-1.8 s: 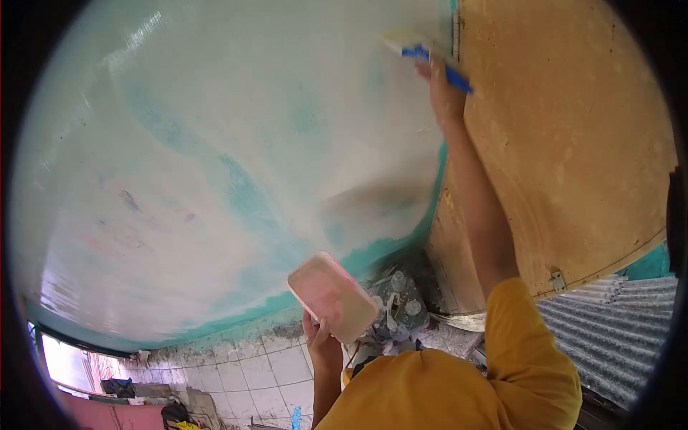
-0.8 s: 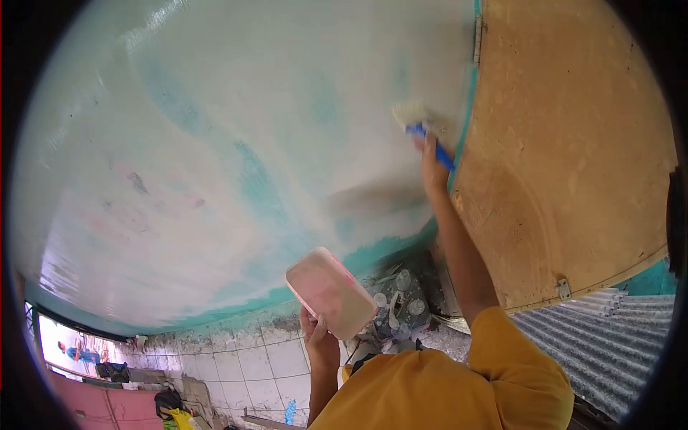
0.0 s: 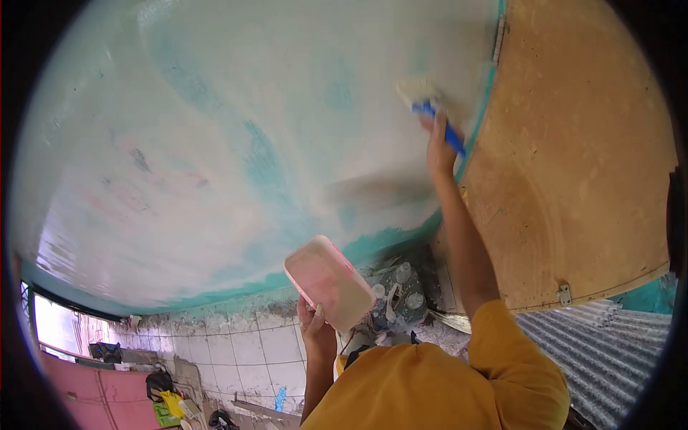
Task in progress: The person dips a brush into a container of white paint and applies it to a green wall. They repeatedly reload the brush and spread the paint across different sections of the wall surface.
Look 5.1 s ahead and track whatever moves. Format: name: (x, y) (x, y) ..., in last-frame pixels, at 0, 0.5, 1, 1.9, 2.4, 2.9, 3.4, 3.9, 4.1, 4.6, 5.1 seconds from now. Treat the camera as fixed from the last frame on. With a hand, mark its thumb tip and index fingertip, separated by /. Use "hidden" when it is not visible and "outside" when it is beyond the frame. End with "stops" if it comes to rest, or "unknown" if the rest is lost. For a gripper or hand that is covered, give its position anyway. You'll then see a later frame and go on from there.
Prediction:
blue-handled paintbrush: (430, 112) (422, 199) (402, 272) (403, 273) (407, 269) (369, 281) (411, 255) (510, 39) hidden hidden hidden
pink plastic paint container: (331, 278) (331, 271) (340, 256) (329, 266) (329, 265) (304, 258) (299, 264) (336, 253) (345, 249) (345, 243) (335, 241)
right hand: (440, 111)/(429, 111) (430, 189)/(421, 195) (397, 260)/(397, 270) (401, 267)/(398, 269) (401, 271)/(404, 272) (354, 279)/(360, 267) (407, 245)/(410, 237) (506, 18)/(509, 16) unknown

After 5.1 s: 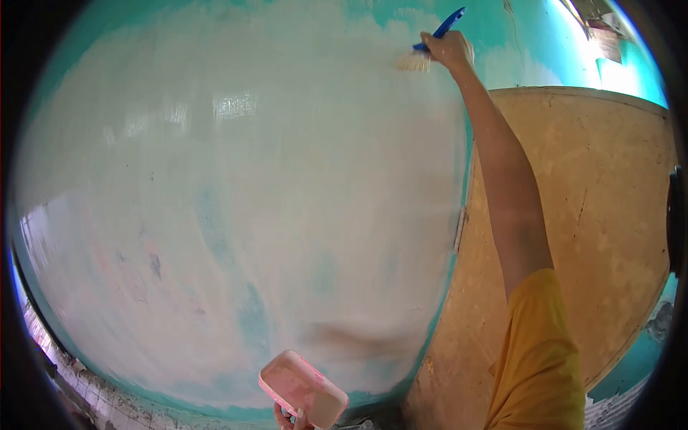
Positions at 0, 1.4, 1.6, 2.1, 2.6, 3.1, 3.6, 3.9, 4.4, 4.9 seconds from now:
blue-handled paintbrush: (428, 43) (399, 95) (395, 34) (387, 84) (379, 99) (369, 65) (360, 23) (352, 109) (347, 71) (360, 320)
pink plastic paint container: (303, 389) (295, 393) (293, 393) (293, 395) (292, 398) (296, 403) (304, 406) (295, 415) (292, 419) (284, 396)
left hand: (299, 411)/(281, 401) (302, 418)/(272, 405) (292, 415)/(273, 405) (292, 416)/(273, 409) (294, 418)/(274, 412) (304, 424)/(279, 414) (308, 425)/(285, 416) outside/(278, 427) outside/(274, 428) (283, 420)/(264, 406)
right hand: (418, 39)/(432, 52) (394, 107)/(394, 102) (391, 36)/(392, 28) (387, 100)/(385, 94) (379, 112)/(382, 100) (375, 70)/(369, 57) (353, 28)/(355, 19) (351, 119)/(361, 110) (352, 75)/(353, 63) (352, 315)/(348, 308)

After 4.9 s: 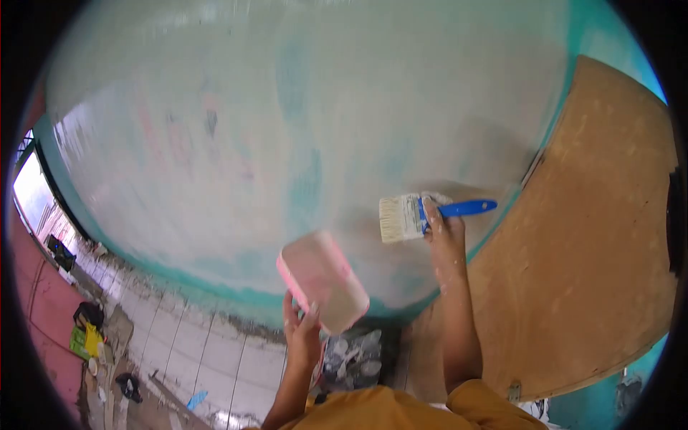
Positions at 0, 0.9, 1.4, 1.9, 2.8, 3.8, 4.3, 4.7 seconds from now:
blue-handled paintbrush: (432, 214) (332, 324) (319, 331) (339, 326) (344, 337) (331, 366) (294, 326) (206, 294)
pink plastic paint container: (323, 281) (289, 281) (278, 285) (280, 291) (279, 293) (262, 324) (213, 292) (165, 258)
left hand: (315, 307)/(295, 288) (285, 316)/(265, 281) (270, 315)/(258, 282) (267, 316)/(261, 289) (264, 317)/(259, 290) (256, 355)/(243, 322) (202, 316)/(200, 293) (158, 282)/(157, 263)
right hand: (427, 205)/(422, 198) (316, 327)/(322, 319) (309, 325)/(315, 324) (333, 317)/(337, 324) (353, 334)/(354, 327) (320, 365)/(324, 360) (304, 330)/(302, 316) (208, 290)/(210, 283)

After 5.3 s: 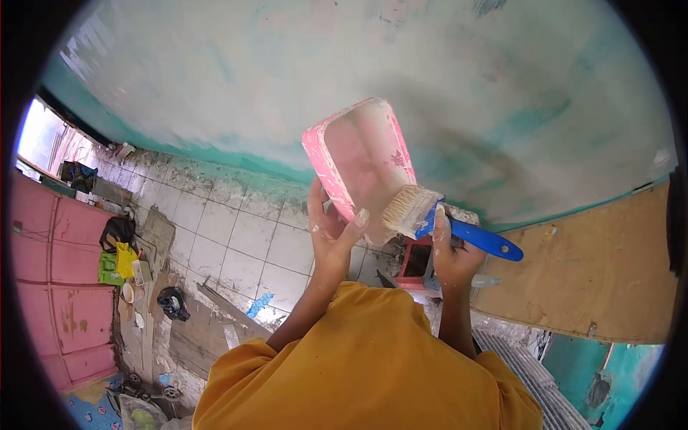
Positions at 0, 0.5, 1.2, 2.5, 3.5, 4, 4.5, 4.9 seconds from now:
blue-handled paintbrush: (445, 221) (479, 190) (472, 129) hidden hidden outside hidden hidden
pink plastic paint container: (360, 168) (378, 160) (378, 120) (261, 88) (217, 95) (185, 95) (202, 83) (199, 90)
left hand: (366, 216)/(322, 173) (380, 201)/(340, 164) (374, 145)/(346, 126) (242, 106)/(245, 98) (195, 111)/(205, 111) (164, 112)/(180, 102) (181, 100)/(193, 93) (179, 111)/(192, 99)
right hand: (435, 219)/(441, 209) (478, 182)/(475, 187) (483, 127)/(480, 119) unknown

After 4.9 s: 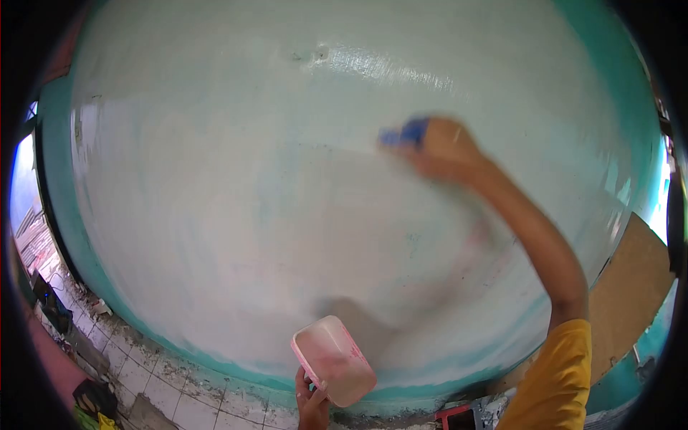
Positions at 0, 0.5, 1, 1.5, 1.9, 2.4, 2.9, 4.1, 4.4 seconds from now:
blue-handled paintbrush: (400, 137) (355, 234) (392, 20) (351, 80) (295, 241) (301, 120) (293, 146) (275, 368) (264, 380)
pink plastic paint container: (334, 361) (325, 386) (291, 371) (258, 365) (245, 360) (239, 360) (235, 361) (213, 333) (219, 338)
left hand: (325, 387)/(309, 364) (319, 411)/(301, 388) (279, 395)/(268, 373) (243, 385)/(238, 364) (229, 380)/(226, 359) (222, 379)/(221, 358) (219, 380)/(217, 359) (205, 360)/(201, 334) (215, 370)/(203, 339)
right hand: (388, 149)/(417, 148) (372, 234)/(364, 231) (396, 27)/(407, 17) (344, 91)/(356, 81) (303, 244)/(293, 233) (307, 130)/(308, 112) (296, 155)/(299, 141) (270, 370)/(276, 358) (252, 385)/(261, 377)

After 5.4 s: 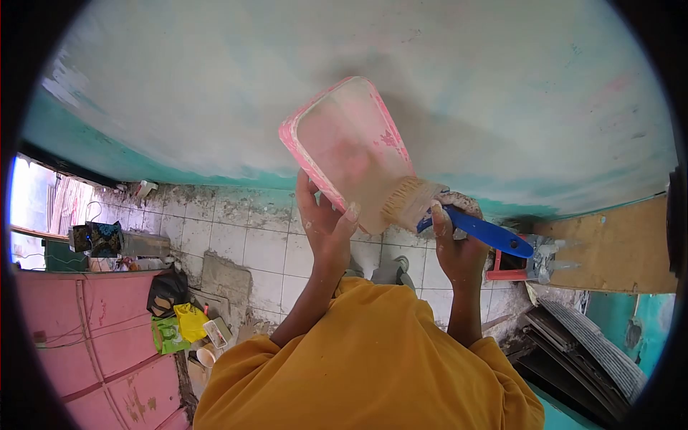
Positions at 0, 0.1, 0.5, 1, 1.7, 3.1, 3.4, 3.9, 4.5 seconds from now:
blue-handled paintbrush: (447, 215) (451, 213) (468, 199) (467, 190) outside outside (392, 37) outside (379, 57)
pink plastic paint container: (347, 153) (345, 153) (337, 158) (333, 158) (309, 170) (296, 166) (294, 165) (296, 167) (295, 175)
left hand: (357, 209)/(311, 165) (354, 208)/(311, 163) (343, 211)/(300, 168) (332, 212)/(298, 171) (309, 221)/(277, 185) (300, 213)/(268, 180) (298, 213)/(266, 182) (299, 216)/(268, 182) (298, 220)/(268, 190)
right hand: (433, 212)/(439, 203) (433, 214)/(445, 200) (457, 192)/(461, 190) (466, 177)/(464, 178) outside unknown

